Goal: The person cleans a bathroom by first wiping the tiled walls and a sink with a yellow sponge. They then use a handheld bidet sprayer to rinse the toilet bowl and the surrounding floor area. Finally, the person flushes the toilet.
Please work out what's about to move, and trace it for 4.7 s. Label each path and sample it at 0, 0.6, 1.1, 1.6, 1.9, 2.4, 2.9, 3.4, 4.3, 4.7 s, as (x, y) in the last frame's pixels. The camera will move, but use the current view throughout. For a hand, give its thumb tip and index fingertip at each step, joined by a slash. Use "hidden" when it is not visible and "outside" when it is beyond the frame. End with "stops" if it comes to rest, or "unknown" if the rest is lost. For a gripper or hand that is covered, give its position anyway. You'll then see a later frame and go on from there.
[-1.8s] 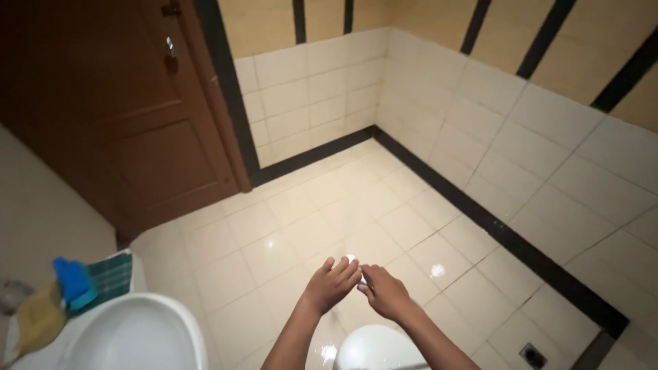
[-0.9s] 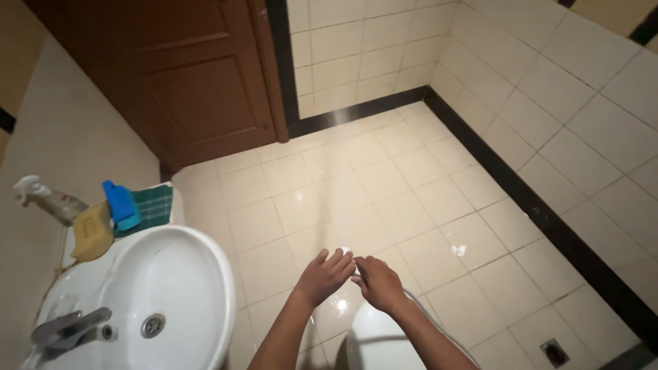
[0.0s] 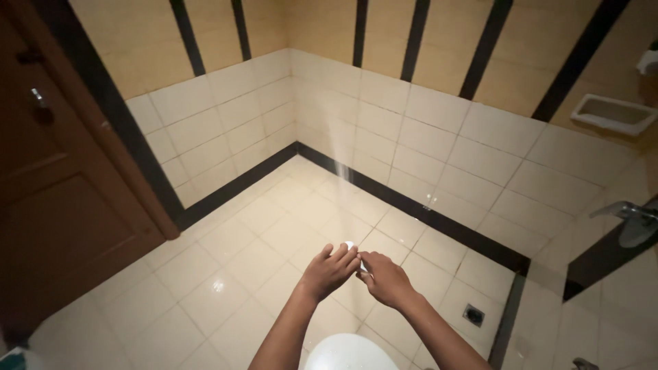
white handheld bidet sprayer: (359, 259) (365, 260) (375, 260) (379, 263) (360, 262) (321, 272) (319, 308) outside outside outside
left hand: (350, 266)/(354, 256) (356, 267)/(360, 259) (364, 267)/(369, 258) (369, 269)/(373, 260) (348, 267)/(353, 257) (313, 279)/(314, 271) (311, 314)/(312, 306) outside outside outside
right hand: (358, 272)/(359, 260) (366, 277)/(365, 264) (373, 275)/(373, 261) (378, 278)/(378, 265) (358, 277)/(358, 265) (323, 287)/(322, 274) (320, 320)/(320, 309) outside outside outside

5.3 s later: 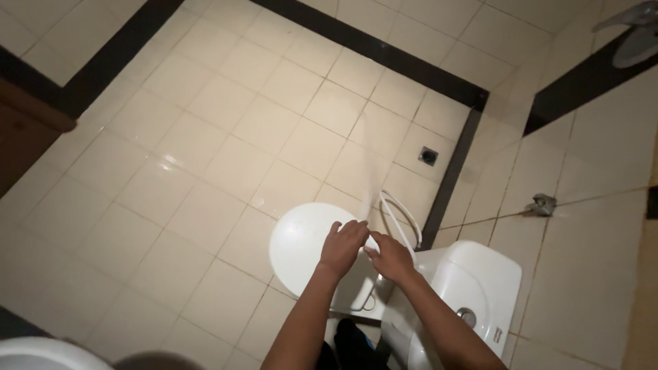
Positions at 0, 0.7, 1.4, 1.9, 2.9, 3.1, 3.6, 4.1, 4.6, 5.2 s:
white handheld bidet sprayer: (370, 243) (401, 248) (337, 230) (302, 228) (313, 227) (315, 227) (342, 213) (421, 186) (472, 202) (441, 241)
left hand: (360, 240)/(363, 236) (392, 243)/(398, 236) (323, 232)/(326, 225) (285, 233)/(288, 226) (304, 229)/(303, 224) (301, 231)/(304, 225) (327, 218)/(336, 207) (425, 214)/(422, 182) (473, 227)/(473, 197) (441, 253)/(430, 236)
right hand: (365, 249)/(369, 233) (392, 252)/(398, 242) (335, 238)/(335, 222) (300, 238)/(300, 223) (312, 237)/(310, 223) (313, 237)/(311, 225) (336, 224)/(339, 208) (412, 201)/(417, 186) (459, 209)/(458, 200) (448, 249)/(454, 229)

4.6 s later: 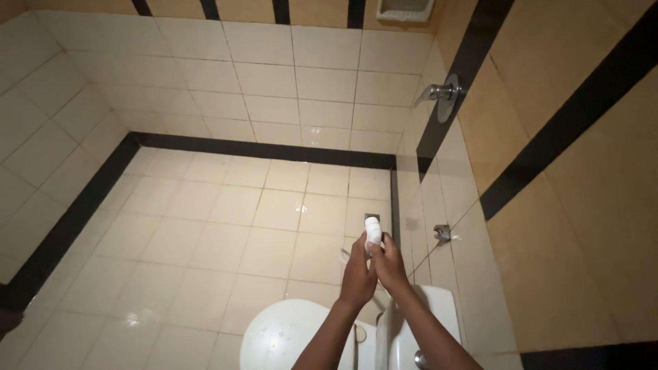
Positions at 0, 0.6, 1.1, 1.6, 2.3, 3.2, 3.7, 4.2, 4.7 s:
white handheld bidet sprayer: (373, 234) (370, 276) (394, 290) (402, 289) (348, 285) (286, 288) (360, 283) (393, 306) (373, 322)
left hand: (376, 254)/(367, 230) (374, 286)/(364, 275) (397, 299)/(388, 288) (401, 299)/(393, 289) (349, 295)/(341, 287) (289, 296)/(281, 288) (362, 293)/(355, 285) (391, 315)/(391, 295) (369, 332)/(371, 318)
right hand: (370, 244)/(370, 237) (375, 281)/(373, 262) (403, 299)/(393, 284) (414, 304)/(401, 290) (355, 295)/(348, 281) (299, 291)/(283, 282) (367, 294)/(357, 280) (402, 318)/(395, 301) (381, 338)/(375, 318)

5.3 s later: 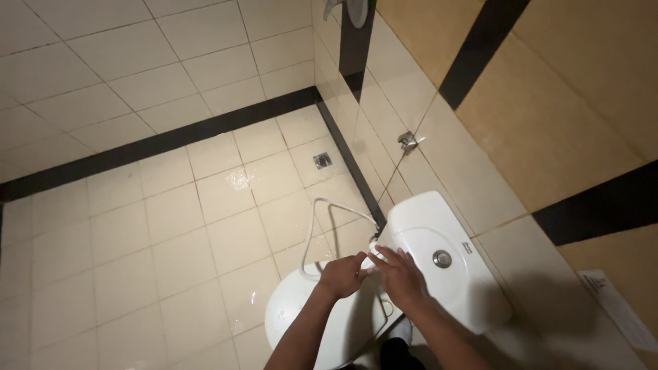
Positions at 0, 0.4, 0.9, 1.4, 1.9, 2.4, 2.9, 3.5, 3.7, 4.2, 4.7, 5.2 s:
white handheld bidet sprayer: (369, 260) (372, 266) (373, 266) (369, 271) (350, 273) (319, 276) (309, 280) (326, 277) (343, 272) (373, 264) (374, 262) (371, 257)
left hand: (371, 271)/(365, 260) (373, 277)/(368, 262) (373, 278)/(370, 262) (370, 281)/(365, 268) (352, 285)/(346, 270) (324, 286)/(316, 275) (314, 289)/(305, 280) (330, 287)/(323, 275) (346, 283)/(340, 270) (376, 273)/(371, 258) (377, 271)/(373, 254) (375, 267)/(370, 252)
right hand: (385, 270)/(371, 254) (383, 275)/(372, 260) (387, 278)/(377, 262) (385, 281)/(371, 264) (366, 282)/(352, 267) (333, 281)/(320, 269) (323, 283)/(309, 273) (339, 281)/(327, 269) (357, 280)/(343, 266) (382, 274)/(375, 257) (385, 271)/(375, 254) (380, 266)/(374, 249)

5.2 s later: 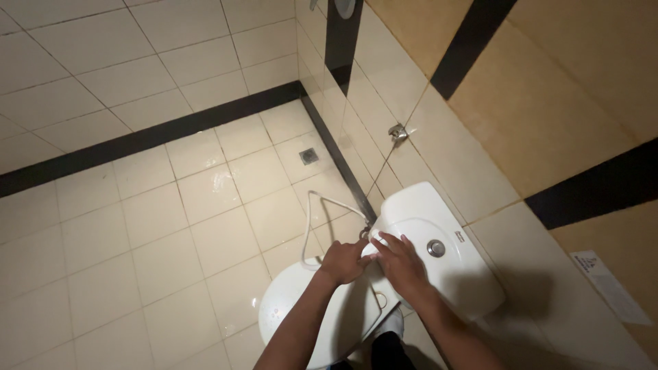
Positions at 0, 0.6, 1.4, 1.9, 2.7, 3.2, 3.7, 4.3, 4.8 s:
white handheld bidet sprayer: (370, 248) (366, 242) (365, 244) (363, 246) (361, 246) (362, 246) (372, 253) (412, 235) (448, 221)
left hand: (375, 257)/(368, 243) (371, 251)/(365, 233) (365, 256)/(362, 234) (363, 258)/(359, 243) (360, 258)/(357, 243) (361, 257)/(357, 243) (374, 264)/(370, 249) (414, 246)/(410, 229) (446, 233)/(443, 216)
right hand: (379, 256)/(372, 240) (378, 250)/(369, 235) (382, 254)/(365, 236) (380, 255)/(364, 238) (380, 256)/(363, 239) (380, 256)/(363, 239) (382, 262)/(375, 246) (422, 245)/(417, 228) (455, 237)/(450, 216)

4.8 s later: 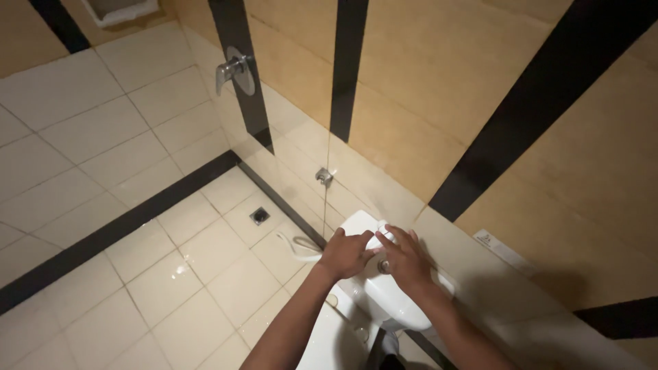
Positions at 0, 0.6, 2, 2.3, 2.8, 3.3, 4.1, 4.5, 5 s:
white handheld bidet sprayer: (376, 239) (366, 222) (341, 194) (315, 244) (283, 265) (283, 294) (301, 311) (289, 308) (261, 247)
left hand: (376, 252)/(371, 237) (362, 237)/(362, 220) (344, 209)/(334, 192) (325, 257)/(315, 242) (295, 278)/(284, 270) (293, 319)/(266, 309) (294, 325)/(289, 307) (272, 329)/(270, 321) (251, 267)/(252, 240)
right hand: (388, 252)/(378, 234) (378, 232)/(367, 216) (355, 204)/(340, 191) (328, 254)/(322, 235) (285, 275)/(280, 261) (286, 308)/(278, 293) (298, 323)/(290, 311) (289, 322)/(279, 316) (260, 257)/(248, 241)

